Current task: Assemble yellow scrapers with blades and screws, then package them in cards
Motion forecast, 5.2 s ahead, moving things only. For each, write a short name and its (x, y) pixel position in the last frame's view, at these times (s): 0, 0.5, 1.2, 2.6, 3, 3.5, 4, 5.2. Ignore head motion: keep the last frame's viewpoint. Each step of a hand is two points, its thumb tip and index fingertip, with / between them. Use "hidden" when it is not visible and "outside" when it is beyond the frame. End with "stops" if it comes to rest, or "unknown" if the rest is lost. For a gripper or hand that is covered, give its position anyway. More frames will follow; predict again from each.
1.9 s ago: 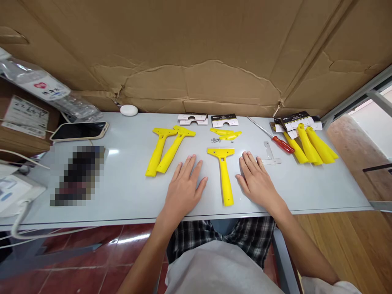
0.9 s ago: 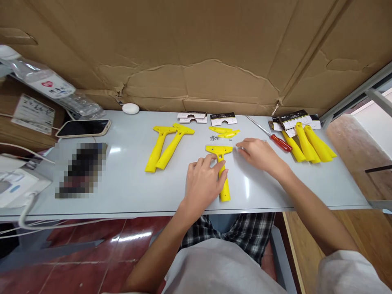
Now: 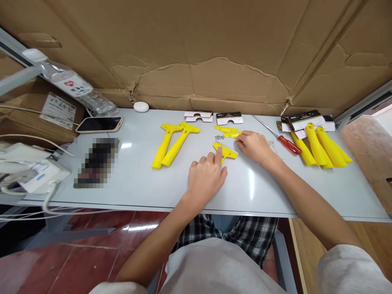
yellow scraper: (222, 158) (224, 155) (220, 154) (203, 162) stops
thin metal scraper blade: (236, 144) (237, 145) (238, 144) (223, 135) (222, 135) hidden hidden (223, 136)
left hand: (221, 167)/(219, 150) (221, 161)/(218, 147) (217, 160)/(215, 152) (220, 147)/(220, 151) stops
right hand: (240, 141)/(238, 144) (241, 143)/(239, 147) (244, 142)/(240, 145) (232, 145)/(232, 147) (232, 145)/(232, 147) (231, 149)/(232, 151) (232, 151)/(232, 153) (234, 141)/(235, 140)

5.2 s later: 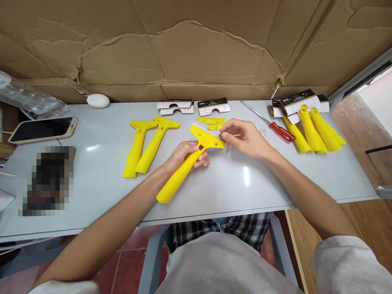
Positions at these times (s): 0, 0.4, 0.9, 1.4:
red-handled screwdriver: (271, 125) (260, 115) (272, 118) (283, 112)
thin metal scraper blade: (206, 130) (206, 130) (202, 129) (198, 126)
left hand: (204, 145)/(203, 150) (204, 145)/(202, 150) (200, 144)/(198, 148) (197, 138)/(194, 145)
right hand: (220, 135)/(222, 134) (263, 118)/(268, 115) (279, 123)/(277, 114) (297, 99)/(327, 95)

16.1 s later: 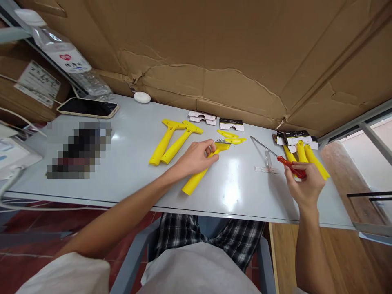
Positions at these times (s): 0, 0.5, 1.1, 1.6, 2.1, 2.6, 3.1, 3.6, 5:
yellow scraper: (200, 174) (213, 175) (219, 165) stops
red-handled screwdriver: (279, 158) (266, 160) (259, 157) stops
left hand: (219, 158)/(215, 156) (217, 159)/(215, 165) (209, 145)/(208, 147) (213, 162)/(212, 143) (213, 162)/(209, 144) stops
right hand: (286, 167)/(292, 169) (270, 167)/(270, 167) (238, 157)/(235, 148) (234, 164)/(238, 149) (234, 164)/(237, 151) (233, 164)/(237, 150) (234, 164)/(237, 151) (233, 164)/(237, 151) (234, 164)/(234, 152)

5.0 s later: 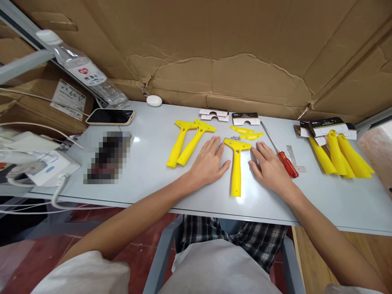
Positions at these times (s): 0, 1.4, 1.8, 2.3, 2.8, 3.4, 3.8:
right hand: (251, 162)/(250, 149) (239, 136)/(238, 140) (245, 136)/(244, 139) (250, 146)/(249, 149) (248, 148)/(245, 150) stops

